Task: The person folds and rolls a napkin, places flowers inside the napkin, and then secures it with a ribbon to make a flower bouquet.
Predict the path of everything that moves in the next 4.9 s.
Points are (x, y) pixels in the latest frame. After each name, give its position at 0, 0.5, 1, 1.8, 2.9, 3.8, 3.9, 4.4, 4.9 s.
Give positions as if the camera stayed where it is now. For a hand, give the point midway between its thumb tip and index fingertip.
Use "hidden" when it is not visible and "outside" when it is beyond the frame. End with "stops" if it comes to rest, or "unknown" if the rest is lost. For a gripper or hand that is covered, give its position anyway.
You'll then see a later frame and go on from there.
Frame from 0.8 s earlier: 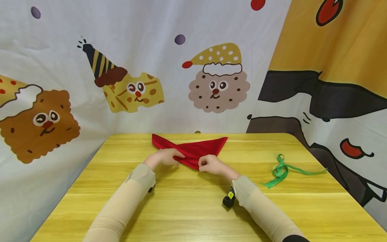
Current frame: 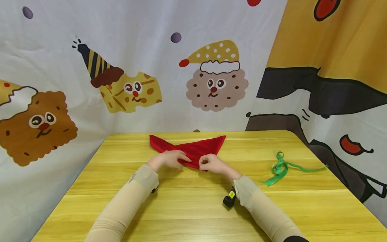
red satin napkin: (190, 151) (190, 151) (190, 151) (193, 151) (192, 155) (193, 157) stops
left hand: (188, 165) (188, 166) (189, 166) (189, 164) (185, 163) (188, 157) (189, 157) (193, 154) (196, 159)
right hand: (201, 169) (202, 169) (202, 169) (202, 170) (201, 169) (205, 161) (205, 160) (207, 159) (208, 160)

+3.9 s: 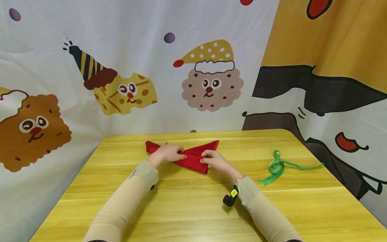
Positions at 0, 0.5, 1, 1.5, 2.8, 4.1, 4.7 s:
left hand: (185, 158) (189, 155) (192, 160) (193, 166) (192, 166) (189, 165) (188, 166)
right hand: (201, 161) (204, 160) (205, 160) (205, 160) (201, 170) stops

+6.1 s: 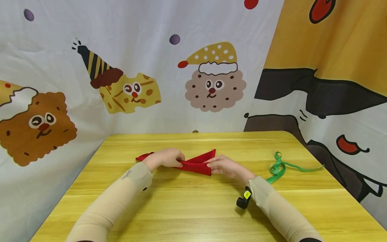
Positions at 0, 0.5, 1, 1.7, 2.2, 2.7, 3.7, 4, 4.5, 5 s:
left hand: (182, 167) (185, 160) (191, 155) (194, 162) (195, 165) stops
right hand: (206, 166) (209, 160) (211, 160) (211, 161) (212, 159) (210, 159) (205, 172) (206, 172) (208, 170) (208, 168)

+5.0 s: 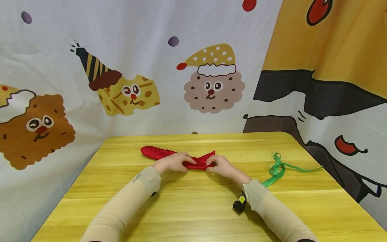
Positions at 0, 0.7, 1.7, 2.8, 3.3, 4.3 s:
red satin napkin: (187, 163) (188, 165) (190, 159) (186, 153) (186, 154) (187, 156)
left hand: (193, 169) (191, 168) (195, 153) (200, 170) (200, 170) (198, 175)
right hand: (208, 169) (210, 168) (212, 156) (212, 155) (212, 157) (213, 166)

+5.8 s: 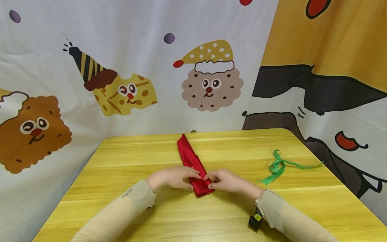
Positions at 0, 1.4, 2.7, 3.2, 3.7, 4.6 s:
red satin napkin: (193, 164) (196, 172) (199, 177) stops
green ribbon: (279, 162) (279, 162) (279, 162) (279, 162) (276, 164) (247, 161)
left hand: (197, 184) (196, 196) (224, 163) (233, 151) stops
right hand: (207, 185) (207, 201) (261, 148) (283, 150) (274, 153) (244, 150)

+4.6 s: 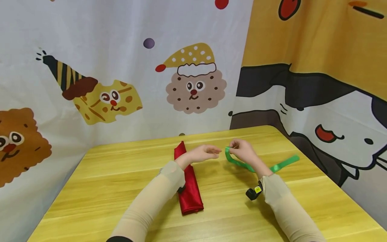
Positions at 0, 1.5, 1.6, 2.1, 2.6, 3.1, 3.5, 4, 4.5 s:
green ribbon: (232, 160) (207, 152) (206, 151) (197, 146) (194, 146) (188, 147) (185, 147) (184, 148) (182, 152)
left hand: (221, 154) (195, 150) (193, 149) (181, 144) (169, 144) (157, 145) (151, 148) (147, 151) (140, 157)
right hand: (231, 149) (203, 149) (203, 150) (203, 147) (208, 147) (211, 147) (218, 145) (224, 144) (224, 144)

